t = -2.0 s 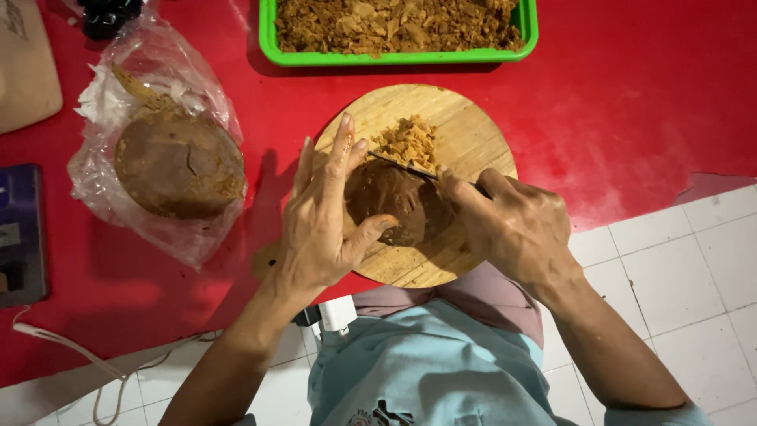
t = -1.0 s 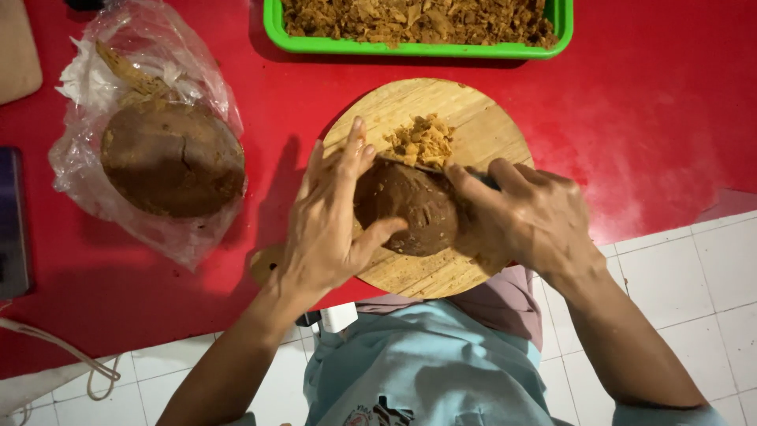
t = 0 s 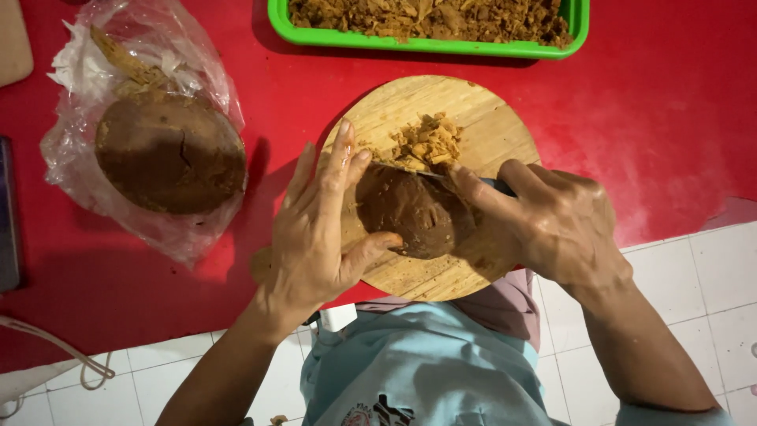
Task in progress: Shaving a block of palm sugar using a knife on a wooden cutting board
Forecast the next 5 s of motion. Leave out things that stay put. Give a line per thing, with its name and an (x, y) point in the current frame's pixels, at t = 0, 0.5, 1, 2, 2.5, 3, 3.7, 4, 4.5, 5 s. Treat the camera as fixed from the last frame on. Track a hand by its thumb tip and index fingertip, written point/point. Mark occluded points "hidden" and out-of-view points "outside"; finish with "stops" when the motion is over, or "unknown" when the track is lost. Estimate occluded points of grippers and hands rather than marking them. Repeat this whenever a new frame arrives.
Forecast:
black-handled knife: (442, 176) (436, 166) (449, 185) (436, 166) (448, 167) (457, 192) (451, 177) (454, 173) (455, 178) (471, 186)
left hand: (404, 245)/(346, 141) (407, 218)/(358, 130) (407, 275)/(353, 160) (398, 221)/(340, 136) (403, 231)/(346, 125) (415, 254)/(358, 145) (421, 233)/(369, 131) (420, 219)/(375, 117) (422, 231)/(378, 125) (412, 246)/(385, 132)
right hand: (467, 206)/(460, 175) (462, 199)/(449, 164) (482, 207)/(476, 186) (463, 192)/(452, 167) (496, 175)/(470, 167) (514, 199)/(474, 189) (503, 191)/(472, 177) (492, 208)/(472, 174) (470, 216)/(472, 185) (497, 211)/(493, 184)

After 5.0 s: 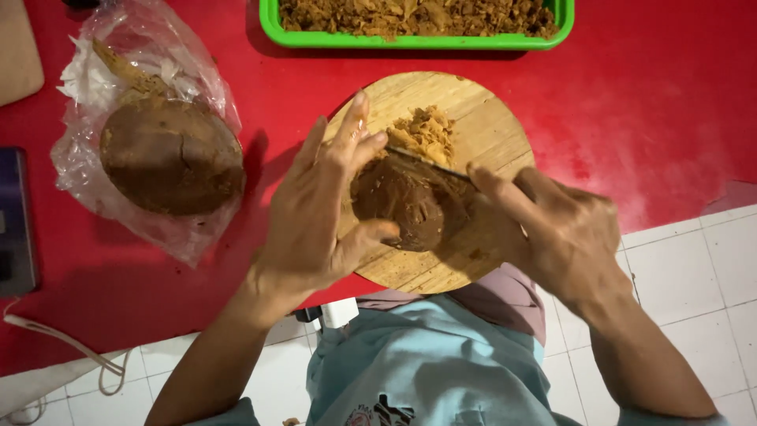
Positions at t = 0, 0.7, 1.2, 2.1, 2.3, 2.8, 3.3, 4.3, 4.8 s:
black-handled knife: (458, 175) (457, 176) (457, 191) (472, 197) (463, 197) (460, 180) (448, 183) (467, 201) (461, 193)
left hand: (394, 232)/(366, 124) (405, 214)/(382, 105) (412, 225)/(390, 123) (401, 254)/(394, 136) (403, 245)/(389, 148) (392, 228)/(376, 118) (394, 231)/(360, 124) (415, 256)/(391, 137) (403, 231)/(385, 114)
right hand: (486, 200)/(478, 172) (486, 200)/(477, 176) (507, 214)/(477, 195) (511, 209)/(487, 197) (507, 213)/(483, 202) (487, 199)/(477, 183) (508, 195)/(466, 184) (501, 223)/(485, 203) (493, 215)/(479, 195)

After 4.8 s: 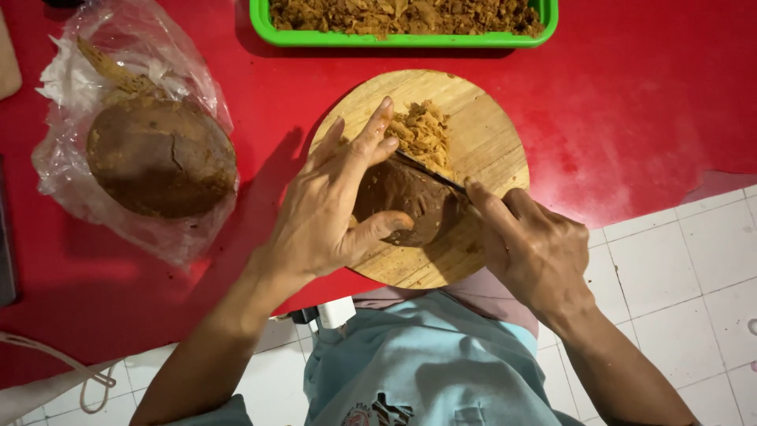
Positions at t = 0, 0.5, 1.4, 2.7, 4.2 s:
black-handled knife: (457, 187) (454, 182) (445, 174) (428, 163) (434, 165)
left hand: (406, 222)/(384, 108) (404, 207)/(383, 105) (399, 239)/(370, 129) (386, 225)/(322, 128) (385, 240)/(326, 142)
right hand: (489, 208)/(475, 188) (490, 195)/(471, 182) (485, 191)/(462, 171) (471, 187)/(448, 162) (495, 172)/(454, 163)

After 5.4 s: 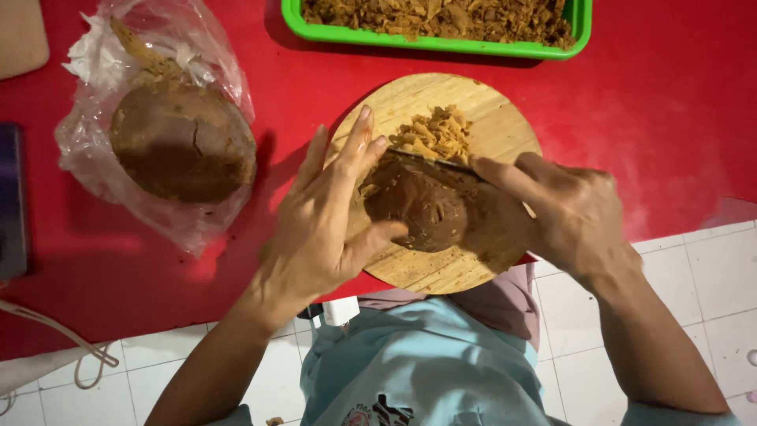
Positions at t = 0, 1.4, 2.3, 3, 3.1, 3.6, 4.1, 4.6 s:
black-handled knife: (461, 168) (482, 201) (472, 186) (486, 207) (485, 207) (482, 188) (474, 201) (464, 184)
left hand: (407, 234)/(363, 127) (435, 256)/(413, 146) (436, 229)/(412, 118) (438, 261)/(415, 148) (430, 256)/(413, 150) (418, 231)/(408, 137) (422, 258)/(397, 142) (414, 221)/(388, 115)
right hand: (502, 177)/(482, 168) (521, 216)/(502, 202) (519, 205)/(492, 189) (526, 224)/(503, 207) (535, 224)/(502, 209) (520, 207)/(496, 193) (517, 218)/(494, 202) (505, 197)/(483, 179)

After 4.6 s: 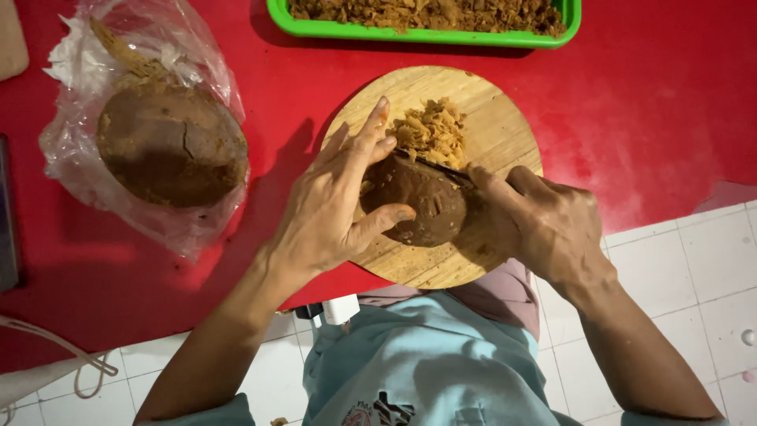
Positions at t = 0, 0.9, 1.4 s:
left hand: (410, 214)/(379, 107) (419, 244)/(384, 134) (412, 226)/(371, 119)

